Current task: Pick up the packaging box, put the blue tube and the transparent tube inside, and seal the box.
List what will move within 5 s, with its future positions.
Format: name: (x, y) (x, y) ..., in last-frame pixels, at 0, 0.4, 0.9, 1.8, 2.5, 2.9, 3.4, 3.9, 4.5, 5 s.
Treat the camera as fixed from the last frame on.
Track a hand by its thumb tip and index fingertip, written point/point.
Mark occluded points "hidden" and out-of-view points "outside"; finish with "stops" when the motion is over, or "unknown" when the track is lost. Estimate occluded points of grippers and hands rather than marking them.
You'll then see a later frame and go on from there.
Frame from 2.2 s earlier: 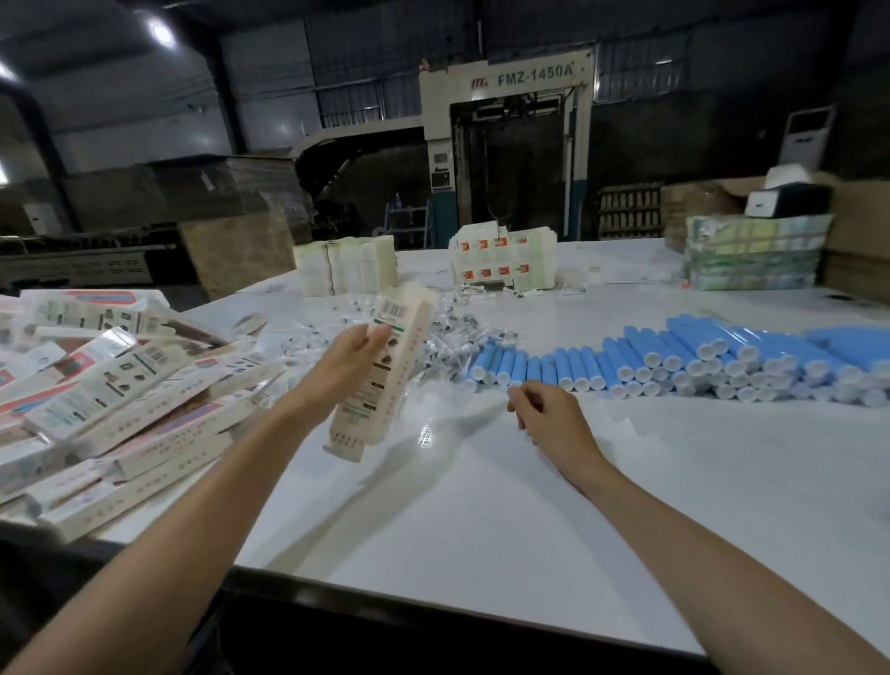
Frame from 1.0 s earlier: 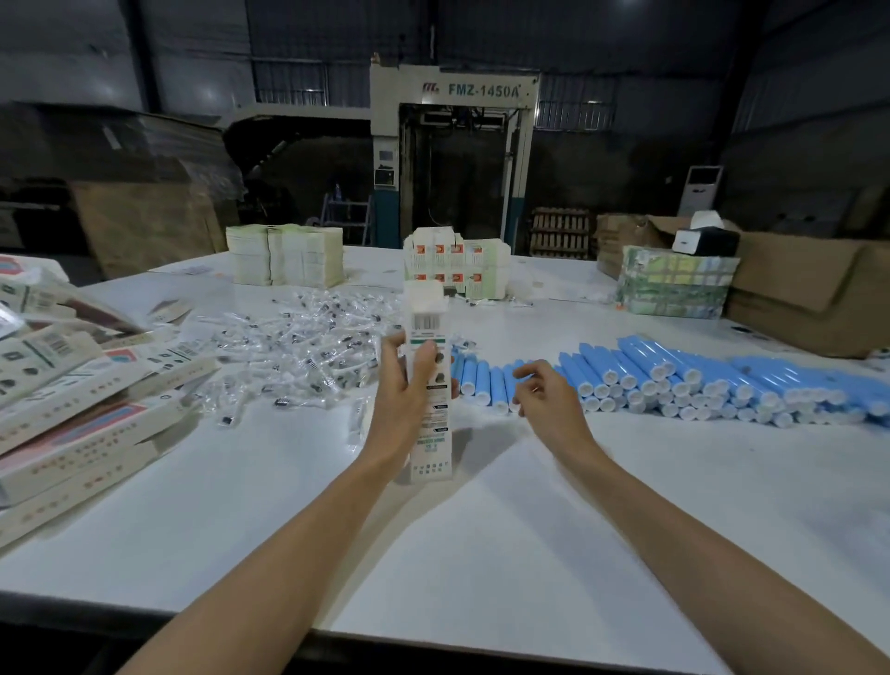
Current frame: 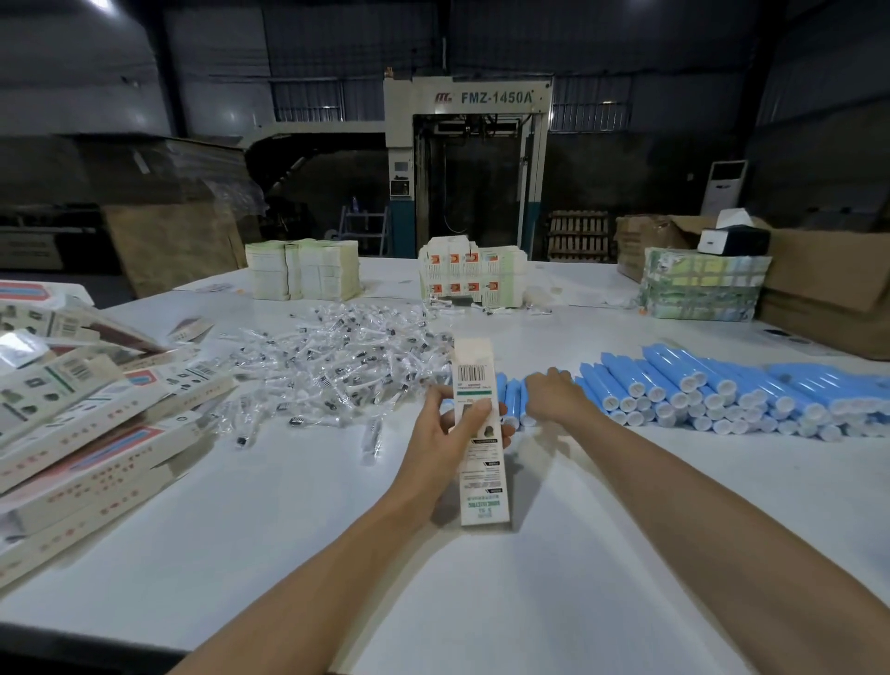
blue tube: hidden hidden hidden (537, 248) (511, 334) hidden hidden hidden hidden hidden
small transparent tube: (373, 440) (373, 440) (373, 440) (373, 440) (373, 440) (373, 440) (362, 441) (561, 327) (489, 339) hidden
left hand: (488, 400)/(472, 396) (512, 413)/(497, 386) (506, 410)/(492, 382) (510, 412)/(496, 385) (512, 403)/(498, 381) (507, 415)/(491, 391) (512, 425)/(491, 372) (502, 420)/(498, 405) (508, 414)/(505, 401) (513, 417)/(480, 373)
right hand: (542, 404)/(537, 390) (542, 407)/(539, 386) (574, 390)/(572, 350) (531, 264)/(549, 217) (493, 327)/(495, 305) (522, 322)/(504, 307) (506, 377)/(486, 349) (553, 332)/(556, 320) (478, 339)/(477, 316) (509, 388)/(516, 355)

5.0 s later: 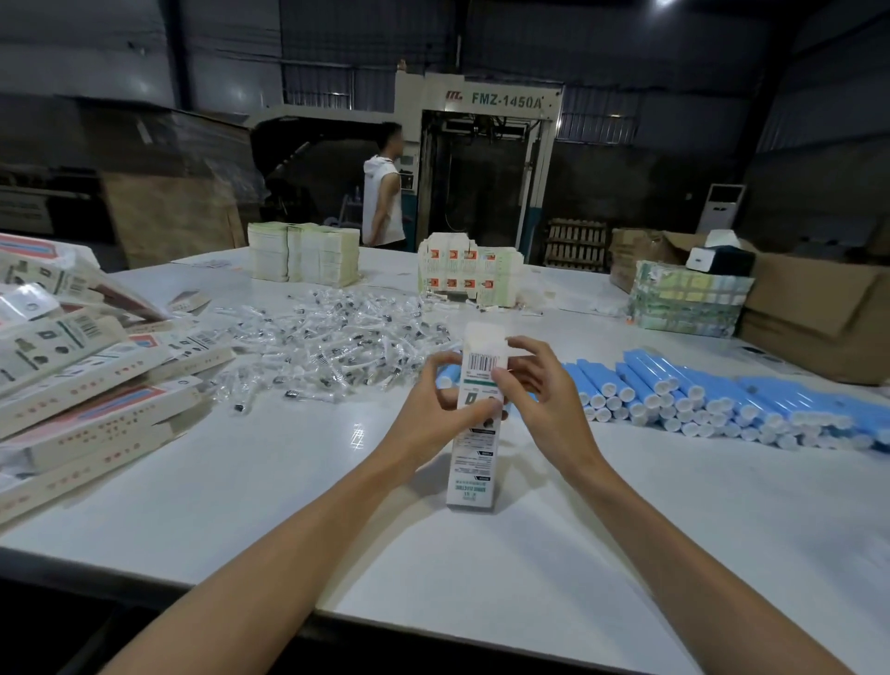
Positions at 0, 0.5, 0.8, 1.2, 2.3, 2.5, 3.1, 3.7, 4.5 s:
white printed packaging box: (477, 423) (477, 430) (478, 431) (475, 430) (485, 438) (488, 437) (487, 438) (493, 438) (521, 437)
right hand: (495, 372)/(504, 343) (504, 367)/(494, 361) (502, 333)/(504, 325) (501, 340)/(499, 356) (506, 355)/(502, 355) (504, 354)/(502, 352) (508, 375)/(501, 354) (506, 377)/(503, 346) (519, 399)/(485, 436)

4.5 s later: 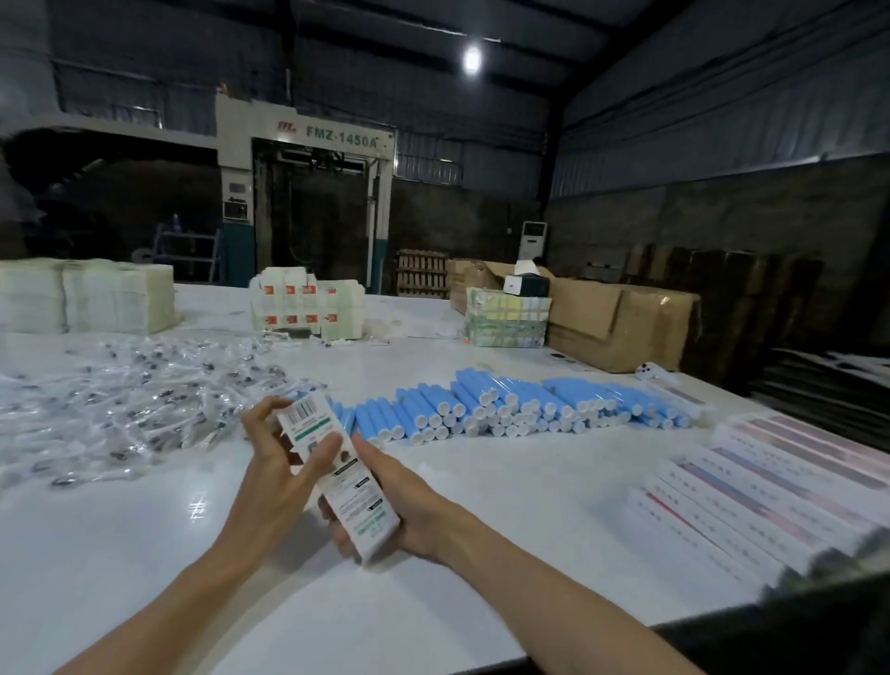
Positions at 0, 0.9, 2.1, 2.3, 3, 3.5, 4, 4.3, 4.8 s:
white printed packaging box: (341, 476) hidden hidden (834, 436) (862, 450) hidden hidden hidden hidden

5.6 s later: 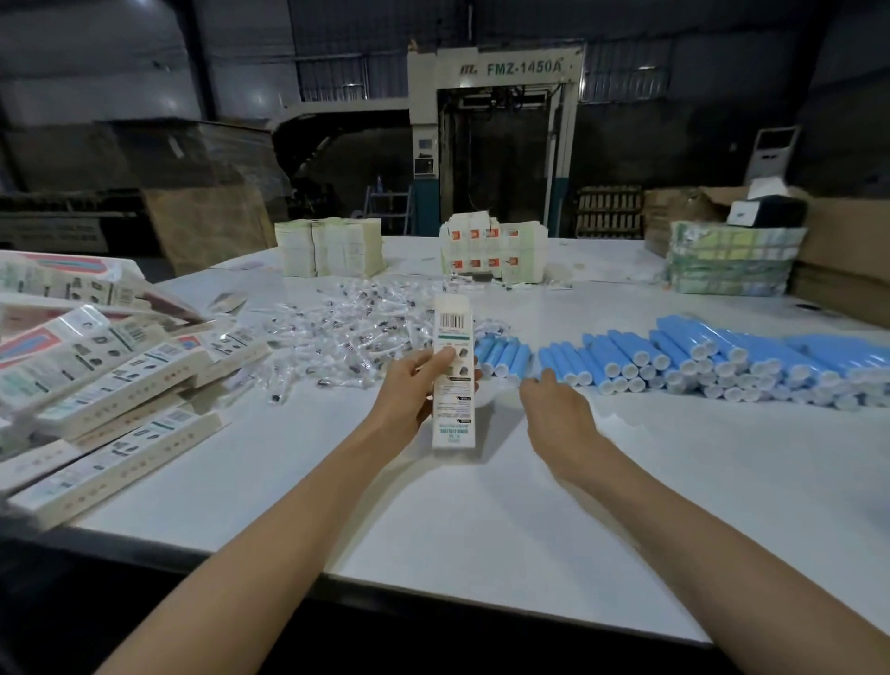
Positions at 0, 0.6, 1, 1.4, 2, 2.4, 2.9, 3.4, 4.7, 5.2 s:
white printed packaging box: (453, 376) (461, 391) (462, 396) (459, 394) (381, 367) (385, 364) (412, 364) (510, 367) (523, 387) (532, 390)
blue tube: hidden (551, 346) (520, 272) (497, 297) hidden hidden hidden hidden hidden hidden
small transparent tube: hidden hidden hidden hidden hidden hidden (478, 300) (577, 287) hidden hidden
left hand: (452, 354)/(461, 354) (467, 366)/(470, 358) (474, 368)/(477, 356) (474, 364)/(478, 354) (379, 339)/(392, 341) (383, 344)/(398, 345) (415, 344)/(425, 345) (514, 347)/(517, 343) (522, 360)/(523, 351) (531, 357)/(508, 304)
right hand: (550, 415)/(538, 392) (551, 334)/(546, 350) (509, 268)/(536, 252) (485, 303)/(499, 279) (481, 348)/(470, 342) (431, 319)/(442, 320) (477, 309)/(480, 301) (584, 296)/(604, 278) (542, 322)/(546, 307) (532, 348)/(541, 311)

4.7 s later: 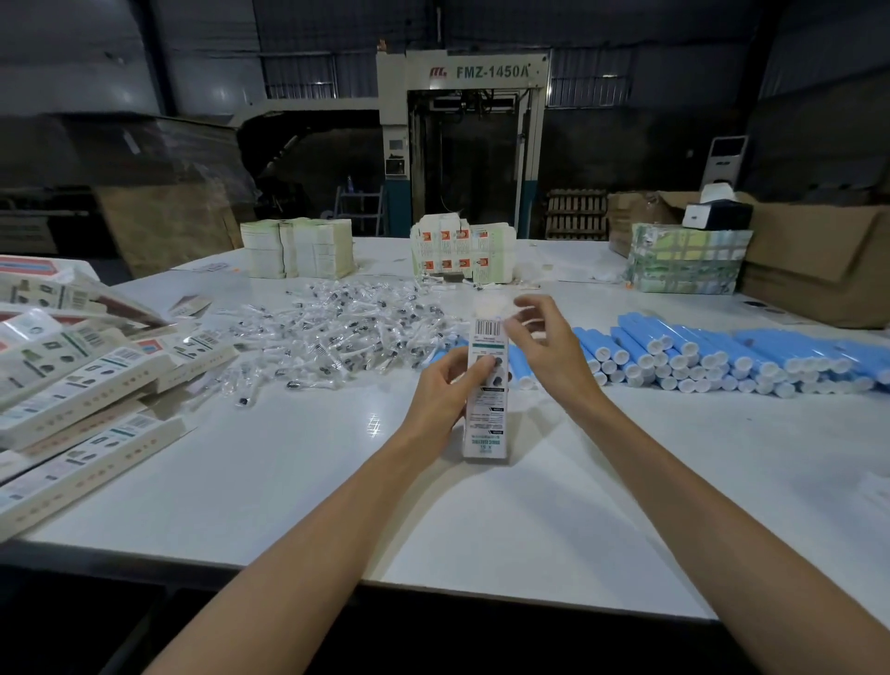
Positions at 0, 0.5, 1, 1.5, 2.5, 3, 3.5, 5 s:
white printed packaging box: (487, 381) (492, 384) (496, 403) (503, 408) (503, 421) (502, 416) (496, 415) (518, 397)
left hand: (489, 357)/(490, 348) (497, 353)/(475, 303) (496, 366)/(482, 330) (508, 374)/(490, 335) (511, 382)/(491, 340) (514, 380)/(489, 330) (507, 375)/(495, 323) (522, 388)/(487, 369)
right hand: (507, 320)/(511, 305) (498, 345)/(506, 309) (500, 354)/(497, 333) (526, 322)/(520, 315) (517, 328)/(516, 335) (521, 337)/(523, 335) (524, 341)/(509, 336) (513, 431)/(524, 373)

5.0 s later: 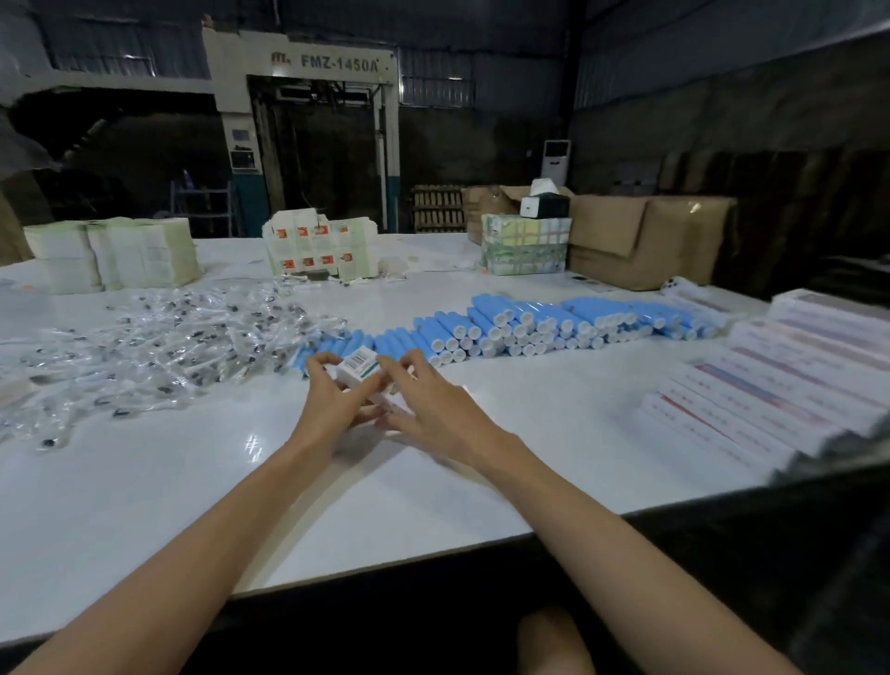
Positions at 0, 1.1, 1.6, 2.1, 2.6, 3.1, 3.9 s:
white printed packaging box: (373, 380) (698, 438) (684, 440) hidden hidden hidden hidden
white printed packaging box: outside outside outside outside outside outside (277, 361)
left hand: (382, 372)/(347, 359) (394, 419)/(412, 406) (360, 388)/(365, 386) (170, 430)/(169, 404) outside outside (282, 348)/(281, 349)
right hand: (376, 414)/(382, 358) (652, 423)/(649, 396) (384, 347)/(391, 363) (323, 372)/(329, 390) (314, 377)/(317, 393) (308, 384)/(312, 401) (340, 371)/(339, 378)

